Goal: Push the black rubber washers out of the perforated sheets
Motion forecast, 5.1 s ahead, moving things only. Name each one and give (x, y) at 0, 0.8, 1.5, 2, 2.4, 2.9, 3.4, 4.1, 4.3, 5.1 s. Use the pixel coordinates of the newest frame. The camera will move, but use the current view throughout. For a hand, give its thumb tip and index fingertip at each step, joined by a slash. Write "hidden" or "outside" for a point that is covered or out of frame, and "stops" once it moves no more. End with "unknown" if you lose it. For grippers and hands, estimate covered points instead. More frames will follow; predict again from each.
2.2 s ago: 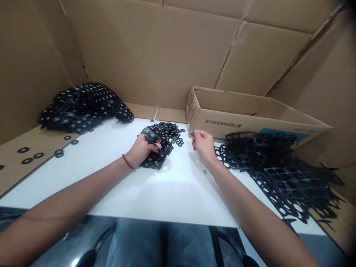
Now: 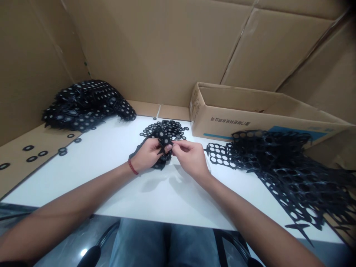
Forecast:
left hand: (172, 150)/(165, 155) (169, 141)/(163, 147) (165, 137)/(165, 140) (166, 152)/(161, 155) (167, 151)/(170, 153) (170, 150)/(168, 155) (172, 157)/(173, 161) (170, 154)/(173, 152) (170, 156)/(171, 154) (162, 152)/(169, 149)
right hand: (174, 146)/(170, 145) (180, 141)/(178, 146) (183, 141)/(177, 139) (178, 146)/(172, 150) (185, 138)/(184, 145) (176, 144)/(170, 141) (181, 142)/(178, 147) (183, 138)/(184, 144) (203, 133)/(198, 137) (177, 145)/(170, 145)

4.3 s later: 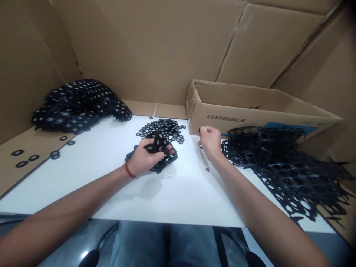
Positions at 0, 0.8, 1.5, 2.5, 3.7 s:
black perforated rubber sheet: (160, 151) (156, 147) (162, 144) (162, 143) (161, 142)
left hand: (167, 155)/(168, 153) (159, 152)/(165, 149) (161, 151)/(168, 153) (162, 160)/(163, 165) (157, 151)/(164, 140)
right hand: (200, 130)/(195, 135) (173, 144)/(167, 144) (184, 135)/(184, 143) (190, 131)/(183, 133) (194, 127)/(194, 130)

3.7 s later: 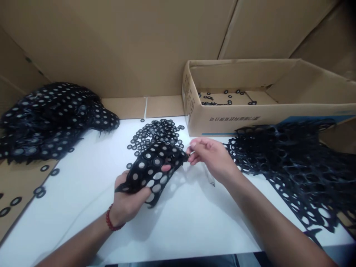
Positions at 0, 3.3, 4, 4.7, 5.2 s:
black perforated rubber sheet: (154, 170) (155, 174) (143, 166) (135, 180) (141, 175)
right hand: (193, 141)/(194, 143) (174, 161)/(171, 163) (197, 138)/(193, 140) (174, 157)/(164, 136) (150, 165)/(140, 132)

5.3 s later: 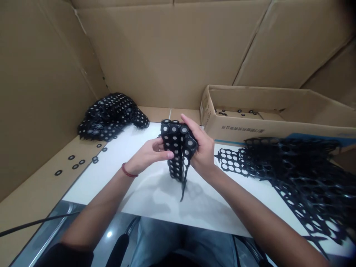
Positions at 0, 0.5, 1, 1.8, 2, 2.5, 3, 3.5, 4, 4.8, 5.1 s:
black perforated rubber sheet: (178, 148) (181, 166) (180, 170) (178, 171) (177, 172) (178, 174) (178, 172) (178, 171) (177, 172) (177, 175) (177, 175)
left hand: (173, 155)/(178, 144) (184, 157)/(184, 148) (182, 160)/(181, 158) (183, 159)/(182, 153) (180, 159)/(181, 155) (185, 156)/(185, 162) (186, 160)/(184, 156) (185, 158)/(183, 156) (184, 158)/(182, 159) (183, 163)/(182, 165) (182, 162)/(178, 165)
right hand: (186, 139)/(184, 118) (193, 155)/(188, 149) (202, 144)/(195, 146) (195, 147)/(191, 150) (211, 140)/(204, 141) (190, 150)/(188, 157) (199, 145)/(198, 144) (197, 146)/(194, 153) (190, 151)/(188, 152) (190, 151)/(189, 156) (204, 142)/(200, 149)

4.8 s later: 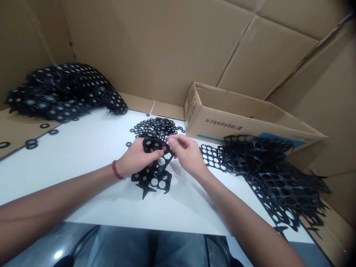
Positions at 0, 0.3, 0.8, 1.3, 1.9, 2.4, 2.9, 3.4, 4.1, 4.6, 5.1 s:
black perforated rubber sheet: (154, 166) (153, 167) (153, 165) (153, 166) (158, 164) (159, 160) (155, 164) stops
left hand: (162, 152)/(161, 155) (161, 151)/(156, 155) (162, 148)/(159, 151) (162, 149)/(162, 149) (166, 156)/(172, 152) (162, 155)/(167, 155) (162, 148)/(168, 145) (161, 151)/(167, 147) (161, 151)/(166, 150) (161, 155)/(163, 158) (158, 151)/(164, 151)
right hand: (172, 137)/(170, 144) (187, 131)/(182, 139) (171, 141)/(168, 150) (173, 139)/(171, 149) (177, 137)/(171, 140) (181, 135)/(178, 142) (192, 131)/(188, 132) (182, 136)/(178, 144) (185, 132)/(181, 133) (192, 130)/(185, 136) (175, 140)/(173, 146)

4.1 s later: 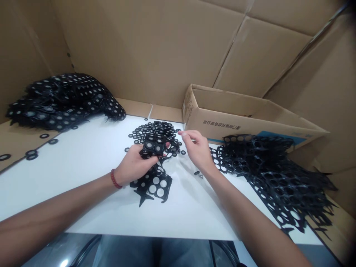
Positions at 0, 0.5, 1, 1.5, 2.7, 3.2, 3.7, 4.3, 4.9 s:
left hand: (159, 156)/(164, 154) (159, 160)/(161, 163) (156, 156)/(162, 156) (155, 153)/(159, 153) (161, 153)/(162, 149) (162, 154)/(162, 151) (161, 151)/(159, 148) (164, 153)/(162, 151) (162, 152)/(157, 150)
right hand: (182, 135)/(178, 136) (189, 133)/(183, 139) (172, 144)/(171, 150) (196, 132)/(193, 135) (166, 149)/(165, 147) (175, 145)/(174, 148) (179, 140)/(175, 143) (175, 148)/(170, 148) (191, 134)/(184, 136)

